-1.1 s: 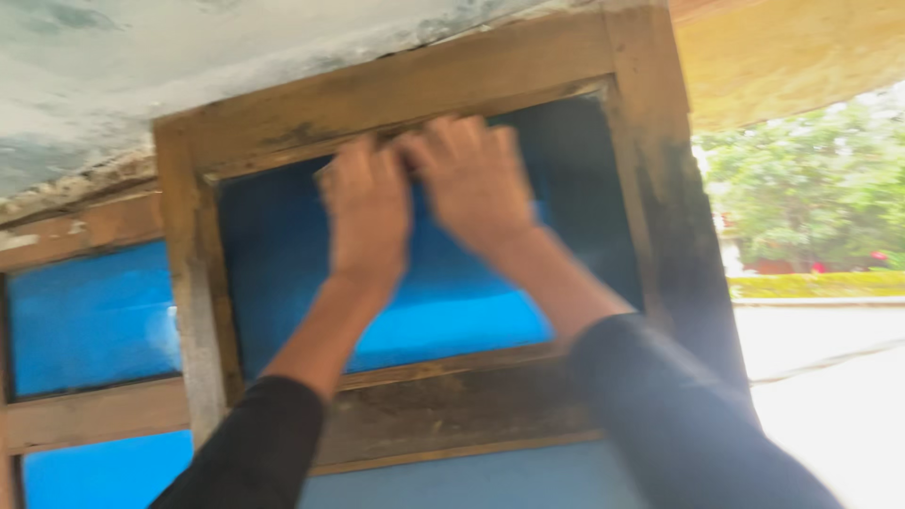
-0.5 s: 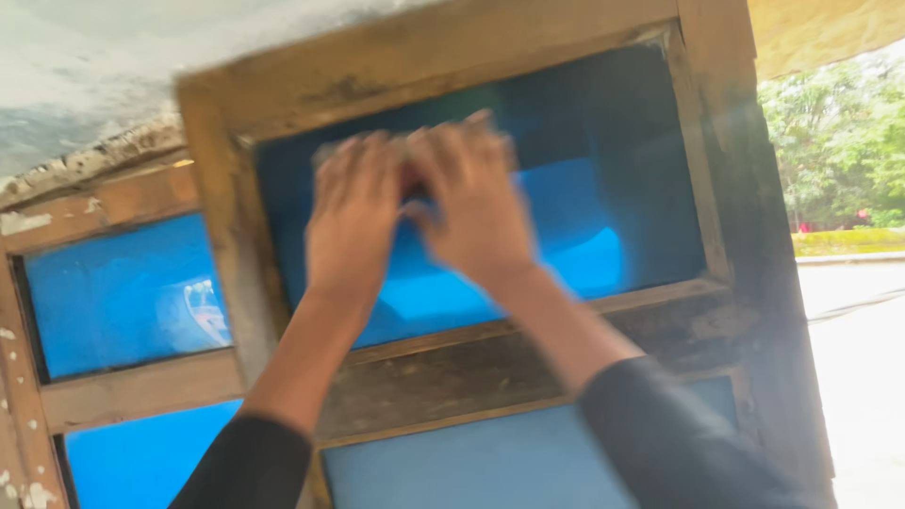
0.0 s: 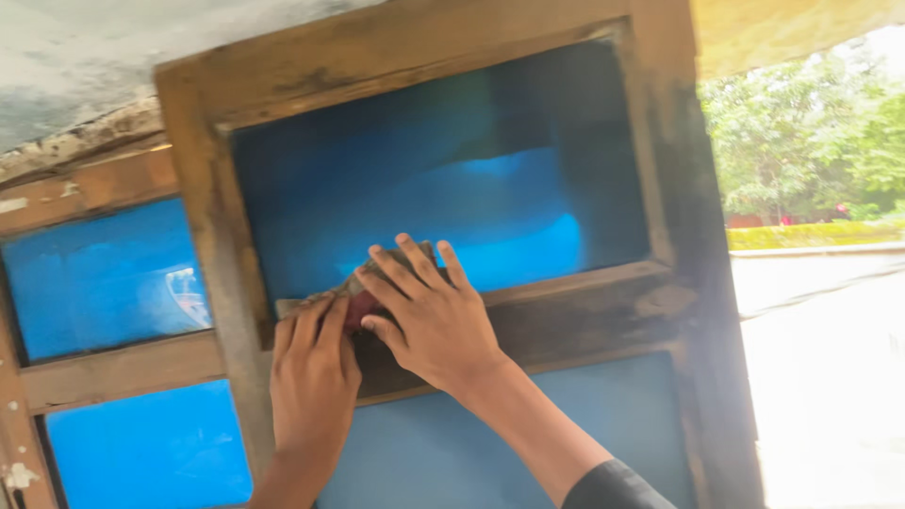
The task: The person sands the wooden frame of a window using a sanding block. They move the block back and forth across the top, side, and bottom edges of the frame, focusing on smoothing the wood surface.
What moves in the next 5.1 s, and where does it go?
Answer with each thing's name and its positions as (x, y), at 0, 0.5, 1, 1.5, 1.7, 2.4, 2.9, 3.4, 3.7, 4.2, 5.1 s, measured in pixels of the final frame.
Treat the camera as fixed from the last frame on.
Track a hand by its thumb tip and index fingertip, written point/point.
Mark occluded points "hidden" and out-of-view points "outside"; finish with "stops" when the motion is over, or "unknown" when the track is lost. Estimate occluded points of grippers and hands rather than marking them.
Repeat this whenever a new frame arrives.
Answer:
grey and red sanding block: (359, 294) (642, 333) (466, 366) (711, 305) (686, 316) (340, 451) (595, 410) outside outside outside outside
left hand: (340, 332)/(342, 296) (621, 371)/(628, 325) (427, 419)/(448, 359) (703, 337)/(708, 295) (651, 351)/(668, 311) outside/(324, 451) (580, 478)/(577, 405) outside outside outside outside
right hand: (369, 319)/(364, 267) (700, 363)/(660, 312) (515, 377)/(498, 334) (765, 357)/(732, 288) (716, 362)/(708, 293) (377, 482)/(356, 421) (601, 444)/(618, 384) outside outside outside outside

